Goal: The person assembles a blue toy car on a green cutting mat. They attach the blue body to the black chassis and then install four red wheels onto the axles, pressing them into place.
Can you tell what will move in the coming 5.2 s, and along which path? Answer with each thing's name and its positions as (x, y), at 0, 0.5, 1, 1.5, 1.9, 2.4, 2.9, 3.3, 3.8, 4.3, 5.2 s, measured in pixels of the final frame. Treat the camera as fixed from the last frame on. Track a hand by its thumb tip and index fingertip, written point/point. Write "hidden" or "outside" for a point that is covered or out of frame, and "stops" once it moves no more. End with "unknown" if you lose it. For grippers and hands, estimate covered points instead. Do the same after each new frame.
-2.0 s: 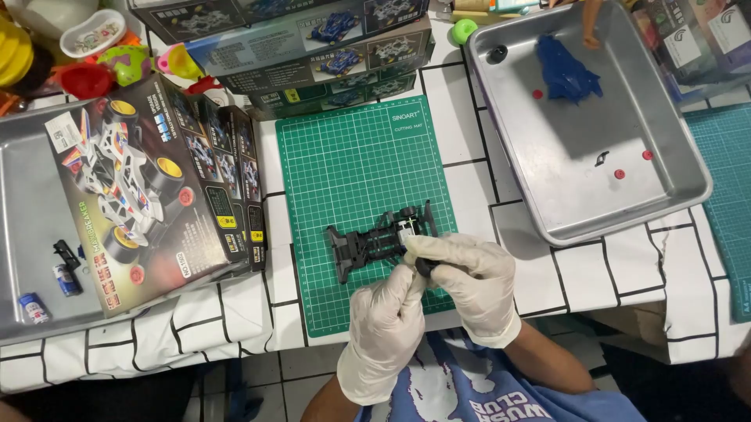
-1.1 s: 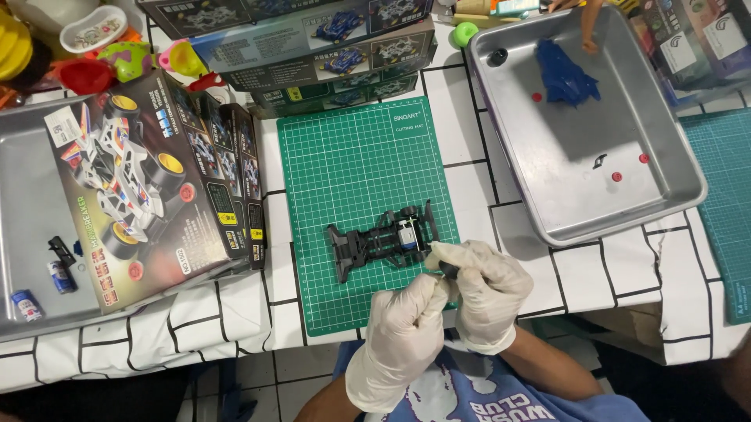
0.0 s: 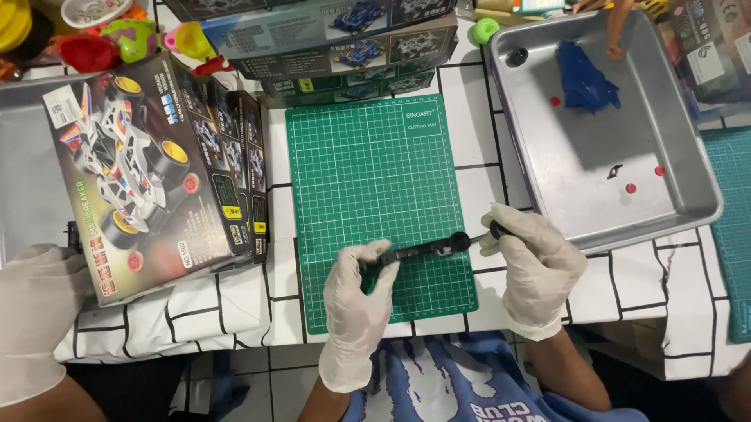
black toy car chassis: (417, 251) (425, 245) (415, 246) (407, 259) (410, 251) (408, 263) (419, 237) (413, 229) (395, 239) (393, 256) (392, 261)
black wheel with axle: (498, 230) (414, 256) hidden hidden hidden (437, 239) (452, 234) (431, 240) hidden hidden hidden
black wheel: (516, 56) (516, 56) (516, 56) (516, 56) (516, 56) (516, 56) (516, 56) (516, 56) (516, 56) (524, 57) (408, 232)
left hand: (394, 264)/(375, 261) (397, 270)/(399, 257) (396, 268)/(389, 260) (425, 254)/(384, 228) (430, 253)/(406, 247) (428, 255)/(401, 243) (449, 259)/(398, 212) (434, 253)/(390, 205) (425, 262)/(383, 215) (421, 275)/(390, 225) (420, 275)/(410, 238)
right hand: (499, 232)/(504, 209) (428, 263)/(423, 241) (401, 278)/(390, 266) (446, 236)/(451, 231) (447, 238)/(453, 235) (430, 249)/(438, 233) (450, 247)/(453, 235) (460, 275)/(443, 253) (567, 85)/(558, 78) (514, 67)/(524, 62) (411, 229)/(406, 221)

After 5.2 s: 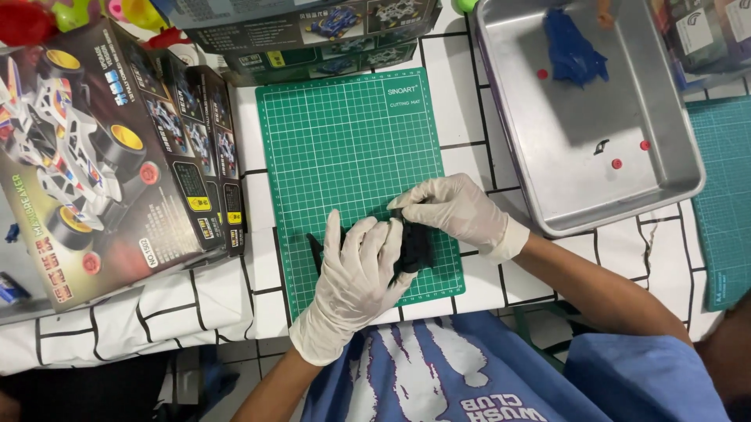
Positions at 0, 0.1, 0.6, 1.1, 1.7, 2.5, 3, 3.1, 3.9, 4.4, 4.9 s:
black toy car chassis: (381, 246) (381, 245) (380, 243) (381, 242) (378, 236) (379, 245) (377, 197) (418, 193) (418, 193) (399, 205) (389, 207)
blue toy car body: (574, 52) (574, 52) (574, 52) (574, 52) (574, 52) (574, 52) (574, 52) (574, 52) (614, 53) (415, 200) (403, 205)
black wheel with axle: hidden hidden hidden hidden hidden (414, 256) (382, 155) (393, 157) (393, 157) (378, 173) (372, 174)
black wheel: (397, 215) (396, 214) (397, 210) (397, 210) hidden hidden (355, 174) (394, 205) (394, 205) (367, 229) (357, 230)
left hand: (410, 258)/(400, 221) (410, 257)/(398, 219) (410, 259)/(398, 217) (412, 259)/(399, 216) (423, 263)/(391, 216) (367, 268)/(335, 221) (407, 275)/(313, 218) (426, 281)/(371, 223) (356, 215)/(356, 195) (356, 220)/(349, 201) (350, 225)/(348, 204)
right hand: (400, 211)/(394, 203) (398, 210)/(392, 202) (400, 209)/(395, 199) (400, 209)/(395, 200) (401, 245)/(389, 181) (404, 257)/(385, 195) (487, 182)/(509, 119) (538, 131)/(547, 97) (657, 83)/(609, 62) (450, 225)/(432, 185) (435, 230)/(412, 196)

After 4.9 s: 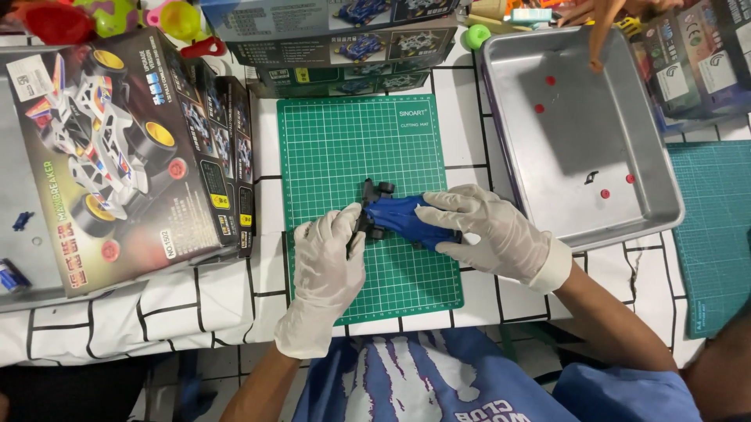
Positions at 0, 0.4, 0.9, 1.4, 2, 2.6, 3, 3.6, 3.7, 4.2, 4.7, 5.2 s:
black toy car chassis: (401, 218) (407, 223) (424, 221) (447, 240) (422, 232) (441, 243) (441, 247) (434, 263) (439, 268) (461, 250) (405, 228) (389, 224)
blue toy car body: (411, 219) (409, 222) (413, 218) (421, 248) (400, 248) (422, 266) (410, 265) (409, 277) (414, 281) (410, 271) (383, 216) (382, 219)
black wheel with axle: (386, 188) (385, 189) (387, 199) (388, 215) (389, 239) (411, 270) (413, 253) (408, 268) (411, 274) (425, 254) hidden hidden
black wheel: (377, 233) hidden hidden hidden hidden hidden hidden hidden hidden hidden (430, 271) hidden
left hand: (359, 235)/(359, 215) (396, 216)/(358, 205) (397, 235)/(364, 228) (423, 271)/(405, 250) (408, 260)/(367, 262) (397, 261)/(378, 264) (447, 273)/(391, 249) (438, 281)/(391, 257) (438, 284)/(393, 255) (432, 271)/(387, 233) (392, 222)/(358, 190) (398, 253)/(357, 194)
right hand: (439, 245)/(420, 210) (449, 238)/(423, 210) (436, 234)/(455, 203) (446, 253)/(461, 201) (586, 163)/(585, 149) (468, 247)/(465, 238) (449, 239)/(454, 236) (438, 279)/(452, 257) (443, 284)/(469, 258) (447, 262)/(475, 221) (608, 187)/(607, 175) (587, 168)/(593, 159)

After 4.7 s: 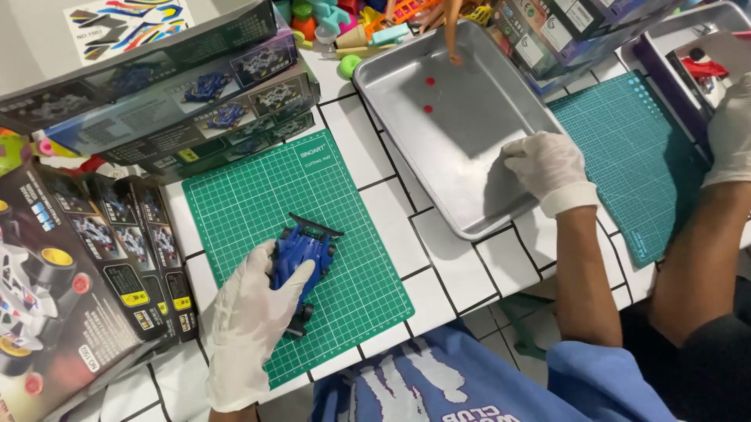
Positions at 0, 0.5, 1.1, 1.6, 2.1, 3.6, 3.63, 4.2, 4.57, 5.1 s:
black toy car chassis: (300, 272) (303, 268) (314, 266) (316, 265) (317, 266) (302, 276) (302, 276) (310, 276) stops
blue toy car body: (302, 260) (307, 262) (317, 263) (320, 263) (321, 264) (307, 276) (306, 276) (314, 277) stops
small red wheel: hidden hidden (356, 260) (359, 262) (362, 263) (336, 319) (335, 319) (337, 314) stops
small red wheel: (521, 147) (521, 147) (521, 147) (521, 147) (521, 147) (472, 144) (471, 143) (364, 253) (364, 266) (363, 262)
left hand: (306, 265)/(273, 244) (334, 288)/(274, 247) (329, 288)/(286, 237) (328, 290)/(289, 238) (328, 289)/(290, 240) (265, 297)/(305, 250) (267, 296)/(303, 248) (298, 293)/(307, 258) stops
right hand: (510, 161)/(507, 150) (473, 155)/(473, 146) (367, 265)/(353, 245) (367, 269)/(355, 255) (366, 267)/(364, 254) (490, 139)/(484, 130) (474, 150)/(469, 140) (372, 262)/(362, 246) (372, 271)/(373, 266) (371, 273)/(378, 262)

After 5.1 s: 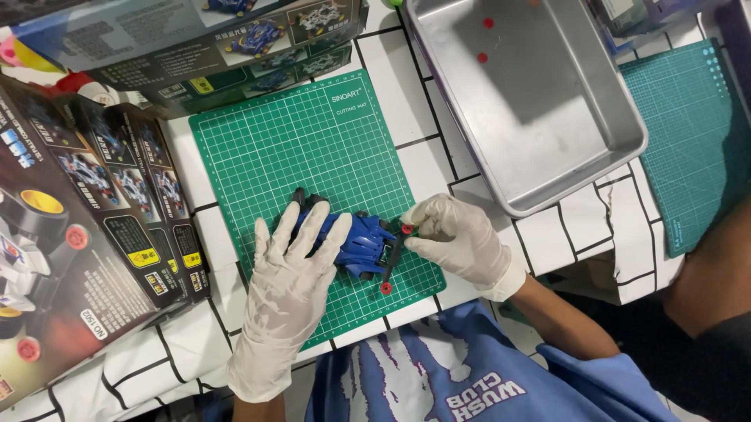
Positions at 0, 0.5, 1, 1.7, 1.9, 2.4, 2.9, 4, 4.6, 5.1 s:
black wheel with axle: (316, 202) (318, 206) (321, 211) (370, 202) (366, 197) (364, 193) (364, 192) (386, 217) (371, 260) (374, 258)
black wheel: hidden hidden hidden (320, 213) (315, 208) (315, 207) (315, 205) (343, 202) (363, 213) (355, 213)
small red wheel: (407, 229) (412, 233) (418, 243) (399, 296) (392, 288) (387, 284) (389, 282) (365, 313) hidden hidden
small red wheel: (482, 57) (482, 57) (469, 73) (446, 101) (363, 180) (362, 176) (361, 172) (402, 202) (391, 260) (392, 259)
small red wheel: (488, 22) (488, 22) (488, 22) (488, 22) (488, 22) (488, 22) (488, 22) hidden (382, 193) (366, 201)
left hand: (328, 260)/(346, 221) (328, 265)/(348, 224) (392, 257)/(337, 225) (367, 277)/(366, 235) (365, 272)/(359, 229) (366, 271)/(358, 228) (366, 269)/(358, 226) (375, 255)/(330, 214) (332, 277)/(334, 219) (334, 275)/(337, 219)
right hand: (409, 240)/(420, 229) (502, 167)/(502, 145) (481, 64)/(481, 56) (449, 95)/(442, 92) (371, 175)/(367, 170) (366, 175)/(360, 169) (384, 171)/(383, 151) (487, 22)/(493, 26) (397, 186)/(383, 183) (369, 204)/(361, 193)

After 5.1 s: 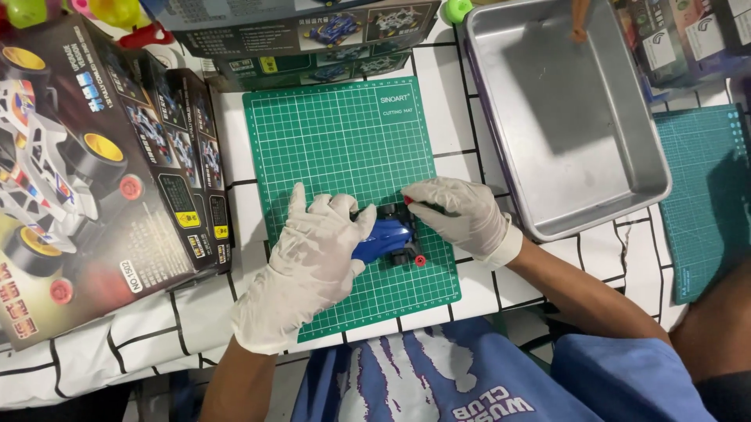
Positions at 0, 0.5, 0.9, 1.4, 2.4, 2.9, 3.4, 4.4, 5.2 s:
right hand: (407, 204)/(402, 192) (402, 203)/(405, 194) (406, 200)/(409, 194) (410, 203)/(413, 192) (406, 197)/(409, 192) (410, 201)/(409, 196) (411, 199)/(410, 175) (413, 197)/(413, 169) (415, 205)/(426, 178)

